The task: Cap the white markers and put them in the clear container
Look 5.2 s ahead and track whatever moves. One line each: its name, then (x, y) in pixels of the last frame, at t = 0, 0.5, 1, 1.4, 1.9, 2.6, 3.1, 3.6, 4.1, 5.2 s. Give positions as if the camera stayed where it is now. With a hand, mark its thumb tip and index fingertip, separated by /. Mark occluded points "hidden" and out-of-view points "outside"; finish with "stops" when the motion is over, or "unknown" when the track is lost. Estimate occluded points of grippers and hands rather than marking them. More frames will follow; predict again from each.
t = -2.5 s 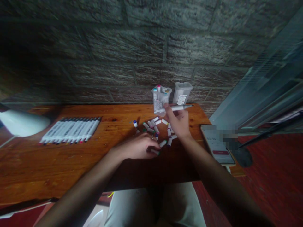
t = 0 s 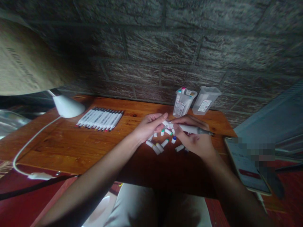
white dual-tip marker: (190, 129) (202, 124) (202, 132) (194, 137) (185, 142) (198, 140) (205, 133) (206, 132) (210, 126) (202, 117)
white marker cap with green end: (165, 123) (162, 119) (162, 122) (162, 121) (161, 119) (161, 121) (161, 123) (162, 124) (162, 125) (166, 116)
left hand: (168, 115)/(166, 124) (165, 111)/(164, 119) (167, 114)/(165, 121) (165, 112)/(165, 120) (164, 111)/(164, 121) (165, 112)/(164, 121) (165, 114)/(165, 123) (165, 116)/(165, 123) (166, 117)/(165, 123) (168, 122)/(164, 114)
right hand: (175, 127)/(173, 127) (185, 122)/(183, 125) (181, 127)/(179, 127) (176, 132)/(171, 128) (174, 135)/(165, 129) (177, 133)/(176, 136) (183, 126)/(182, 129) (183, 127)/(182, 129) (191, 121)/(188, 124) (198, 113)/(195, 113)

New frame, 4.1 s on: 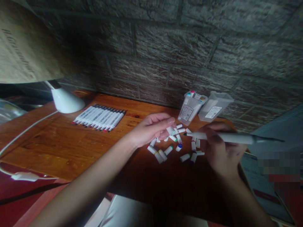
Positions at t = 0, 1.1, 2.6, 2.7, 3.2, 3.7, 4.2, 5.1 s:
white dual-tip marker: (231, 138) (218, 126) (198, 132) (196, 132) (191, 134) (192, 134) (195, 133) (196, 134)
white marker cap with green end: (170, 131) (174, 120) (174, 118) (174, 118) (173, 122) (175, 121) (177, 123) (177, 126)
left hand: (177, 122)/(173, 128) (177, 127)/(172, 118) (178, 125)/(175, 116) (176, 126)/(174, 116) (176, 129)/(174, 119) (175, 128)/(175, 120) (173, 124)/(181, 127) (173, 125)/(177, 133)
right hand: (205, 129)/(202, 132) (213, 120)/(209, 120) (187, 131)/(187, 143) (184, 133)/(184, 144) (182, 135)/(183, 144) (181, 135)/(182, 144) (182, 135)/(180, 142) (184, 134)/(179, 141)

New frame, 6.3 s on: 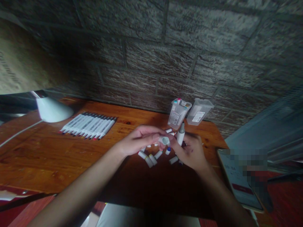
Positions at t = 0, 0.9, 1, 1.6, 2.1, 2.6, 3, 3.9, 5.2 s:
white dual-tip marker: (180, 138) (181, 138) (181, 138) (195, 131) (200, 126) (198, 126) (194, 130) (190, 130) (192, 134)
white marker cap with green end: (164, 140) (153, 131) (154, 130) (161, 130) (161, 138) (159, 141) hidden hidden (154, 146)
white marker cap with green end: (163, 143) (163, 143) (163, 143) (163, 143) (163, 143) (163, 143) (163, 143) (165, 144) (161, 126)
left hand: (158, 139)/(168, 139) (153, 130)/(156, 136) (153, 129)/(156, 136) (158, 130)/(163, 129) (165, 142)/(164, 141) (165, 146)/(165, 144) (166, 144)/(164, 140) (166, 146)/(168, 145) (161, 124)/(162, 121)
right hand: (170, 139)/(172, 148) (171, 138)/(174, 148) (170, 138)/(174, 147) (186, 125)/(187, 138) (194, 119)/(194, 131) (191, 119)/(190, 132) (191, 121)/(185, 132) (188, 121)/(185, 132) (179, 130)/(175, 128)

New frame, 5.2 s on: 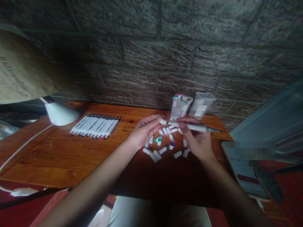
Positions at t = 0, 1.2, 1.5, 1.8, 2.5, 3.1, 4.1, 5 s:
white dual-tip marker: (193, 127) (195, 133) (195, 133) (197, 135) (185, 137) (188, 121) (190, 130) (195, 129)
left hand: (163, 120)/(163, 117) (159, 117)/(161, 113) (160, 118)/(162, 113) (161, 120)/(162, 114) (160, 120)/(163, 113) (157, 117)/(158, 110) (161, 121)/(162, 114) (158, 119)/(160, 111)
right hand: (180, 124)/(177, 122) (178, 129)/(177, 130) (178, 129)/(177, 129) (179, 130)/(178, 129) (173, 134)/(170, 127) (182, 121)/(194, 102) (176, 131)/(173, 124) (178, 129)/(175, 129)

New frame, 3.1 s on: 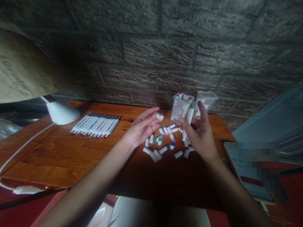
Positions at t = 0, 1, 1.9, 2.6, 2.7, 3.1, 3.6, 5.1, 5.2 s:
white dual-tip marker: (188, 121) (191, 130) (196, 129) (192, 132) (188, 131) (192, 129) (193, 130) (193, 125) (191, 122)
white marker cap with green end: (160, 117) (162, 120) (161, 119) (163, 121) (160, 118) (157, 117) (158, 119) (163, 123) (163, 123)
left hand: (157, 117)/(159, 109) (161, 120)/(162, 114) (159, 119)/(160, 111) (161, 121)/(163, 113) (158, 118)/(160, 110) (156, 116)/(158, 109) (156, 119)/(159, 111) (164, 128)/(162, 121) (164, 129)/(162, 121)
right hand: (182, 121)/(195, 101) (176, 131)/(173, 124) (179, 129)/(176, 129) (174, 132)/(171, 129) (173, 132)/(171, 132) (177, 130)/(175, 130) (177, 131)/(175, 132) (179, 123)/(177, 122) (179, 122)/(175, 127)

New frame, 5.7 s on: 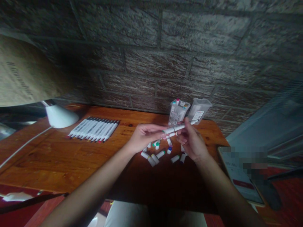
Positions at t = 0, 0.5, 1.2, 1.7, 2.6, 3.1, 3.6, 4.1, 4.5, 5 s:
white dual-tip marker: (182, 127) (181, 131) (188, 127) (187, 128) (191, 127) (186, 130) (186, 130) (187, 127) (191, 130) (186, 133)
white marker cap with green end: (169, 131) (172, 143) (169, 129) (167, 130) (166, 128) (167, 132) (170, 135) (171, 132) (173, 136) (171, 143)
left hand: (166, 137)/(167, 129) (172, 154)/(170, 148) (168, 135)/(168, 130) (165, 134)/(167, 129) (164, 135)/(164, 128) (167, 137)/(165, 129) (166, 139)/(166, 132) (169, 136)/(169, 136) (171, 144)/(172, 136) (171, 151)/(170, 142)
right hand: (184, 120)/(180, 129) (179, 124)/(183, 138) (184, 120)/(186, 136) (183, 122)/(185, 136) (187, 121)/(189, 131) (180, 123)/(185, 135) (181, 122)/(186, 135) (180, 121)/(183, 136) (182, 123)/(185, 135) (176, 127)/(179, 137)

